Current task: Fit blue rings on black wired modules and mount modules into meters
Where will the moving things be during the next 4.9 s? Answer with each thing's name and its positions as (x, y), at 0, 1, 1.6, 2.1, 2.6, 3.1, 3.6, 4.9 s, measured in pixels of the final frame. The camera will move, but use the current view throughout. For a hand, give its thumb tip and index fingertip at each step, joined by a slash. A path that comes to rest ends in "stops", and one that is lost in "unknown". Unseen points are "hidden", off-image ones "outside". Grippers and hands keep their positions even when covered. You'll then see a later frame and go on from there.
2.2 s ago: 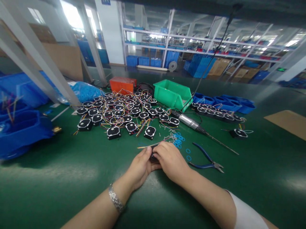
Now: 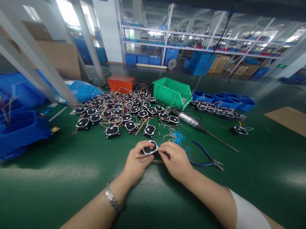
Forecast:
black wired module: (150, 149) (149, 149) (153, 153) (149, 147) (146, 145) (149, 148) (154, 159) (154, 162)
left hand: (154, 156)/(154, 147) (153, 154)/(149, 140) (157, 160)/(155, 142) (152, 152)/(149, 137) (149, 150)/(146, 136) (150, 150)/(146, 139) (154, 157)/(155, 149) (155, 158)/(151, 154)
right hand: (160, 152)/(157, 152) (166, 145)/(165, 143) (162, 148)/(163, 143) (171, 136)/(168, 133) (163, 136)/(160, 137) (162, 135)/(159, 135) (162, 147)/(163, 146) (166, 150)/(162, 146)

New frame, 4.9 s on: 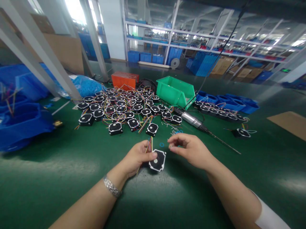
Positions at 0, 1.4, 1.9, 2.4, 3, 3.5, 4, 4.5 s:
black wired module: (157, 160) (131, 139) (128, 134) stops
black wired module: (243, 134) (243, 134) (237, 132) (159, 145) (151, 150) (159, 156) (153, 154) (153, 153)
small blue ring: (162, 145) (162, 145) (162, 145) hidden hidden (157, 151) hidden hidden
left hand: (160, 156)/(155, 152) (128, 132)/(121, 135) (145, 147)/(145, 144) (155, 147)/(161, 148) (152, 142)/(153, 142) (156, 145)/(159, 148) (154, 142)/(155, 147) (155, 143)/(155, 146)
right hand: (170, 149)/(166, 145) (239, 134)/(247, 128) (232, 131)/(241, 128) (160, 146)/(164, 138) (163, 142)/(165, 142) (159, 147)/(160, 150) (172, 134)/(172, 132) (175, 135)/(171, 131)

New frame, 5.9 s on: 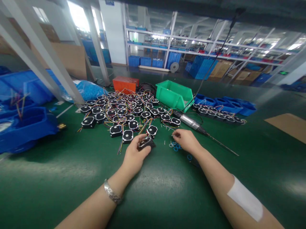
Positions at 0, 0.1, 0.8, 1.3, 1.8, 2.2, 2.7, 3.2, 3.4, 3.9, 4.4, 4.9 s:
black wired module: (147, 145) (149, 147) (150, 147) (155, 150) (155, 150) (156, 151) (153, 146) (154, 150) (153, 152) (158, 159) (156, 161) (152, 155)
left hand: (149, 146)/(146, 136) (153, 151)/(147, 135) (154, 152)/(148, 138) (157, 159)/(154, 143) (157, 160)/(155, 143) (158, 161)/(156, 144) (155, 155)/(152, 140) (154, 150)/(154, 141) (152, 151)/(154, 140) (156, 156)/(156, 148) (155, 154)/(156, 150) (152, 147)/(151, 145)
right hand: (175, 137)/(173, 137) (171, 137)/(171, 136) (161, 148)/(158, 148) (164, 142)/(163, 142) (167, 141)/(166, 142) (164, 144)/(163, 144) (170, 136)/(166, 134) (169, 136)/(169, 136) (171, 135)/(170, 134) (167, 143)/(166, 143) (163, 150)/(160, 152) (165, 154)/(159, 150)

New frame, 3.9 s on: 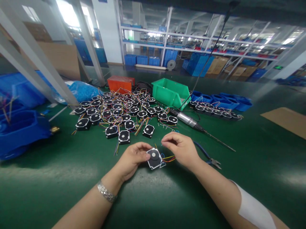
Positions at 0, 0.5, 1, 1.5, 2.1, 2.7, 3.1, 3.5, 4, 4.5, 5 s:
black wired module: (154, 158) (152, 161) (148, 155) (151, 170) (153, 172) (138, 162) (134, 152) hidden hidden hidden (131, 139)
black wired module: hidden hidden hidden hidden hidden hidden hidden hidden hidden (205, 116) (230, 120)
bunch of black wired modules: hidden hidden hidden hidden (209, 107) (209, 107) (209, 107) (209, 107) (216, 109) (221, 112) (227, 115)
left hand: (152, 156)/(152, 148) (151, 154)/(153, 150) (148, 146)/(147, 145) (156, 160)/(148, 148) (158, 161)/(148, 151) (145, 151)/(140, 146) (137, 144)/(134, 143) (143, 154)/(142, 136) (141, 147)/(139, 132) (141, 145)/(139, 132) (149, 147)/(146, 138)
right hand: (164, 142)/(163, 142) (159, 149)/(156, 151) (162, 153)/(155, 150) (158, 154)/(151, 148) (158, 158)/(149, 153) (165, 145)/(156, 136) (178, 130)/(174, 121) (210, 111)/(211, 105) (191, 103)/(193, 99) (203, 119)/(202, 112) (225, 127)/(229, 115)

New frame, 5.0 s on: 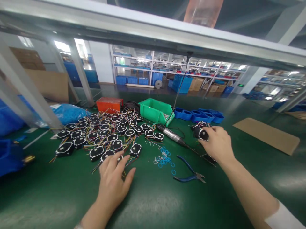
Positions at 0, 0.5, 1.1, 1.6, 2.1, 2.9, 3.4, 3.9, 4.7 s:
black wired module: (203, 134) (135, 174) (140, 173) (142, 173) (141, 176) (138, 173) (139, 173) (137, 172) (141, 172)
bunch of black wired modules: (200, 130) (211, 150) stops
small blue ring: hidden hidden hidden (153, 160) (140, 174) hidden hidden hidden hidden
left hand: (133, 168)/(130, 158) (132, 169)/(138, 168) (134, 165)/(142, 168) (138, 169)/(142, 170) (140, 169)/(143, 169) (139, 169)/(141, 167) (141, 171)/(141, 167) (141, 172)/(138, 166) (142, 176)/(140, 164)
right hand: (200, 140)/(201, 130) (146, 179)/(141, 158) (157, 160)/(159, 160) (155, 161)/(155, 162) (144, 169)/(141, 170) (148, 142)/(147, 142) (162, 151)/(160, 149) (158, 157)/(154, 156) (157, 161)/(158, 158)

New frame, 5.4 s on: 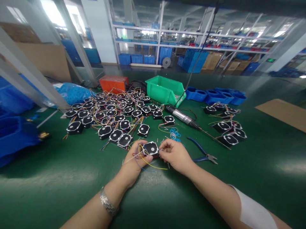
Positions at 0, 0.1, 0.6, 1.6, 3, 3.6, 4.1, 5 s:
black wired module: (151, 149) (150, 149) (152, 152) (152, 154) (160, 166) (157, 165) (160, 180) (143, 163)
left hand: (154, 157)/(147, 144) (153, 156)/(146, 144) (151, 159)/(148, 144) (149, 152)/(150, 143) (158, 165)/(156, 155) (156, 163)/(155, 154) (159, 175)/(157, 151) (143, 154)/(141, 147)
right hand: (159, 152)/(160, 151) (159, 152)/(159, 152) (163, 145)/(161, 143) (162, 144)/(162, 143) (156, 151)/(160, 152) (161, 147)/(161, 143) (152, 161)/(154, 162) (196, 124)/(194, 121)

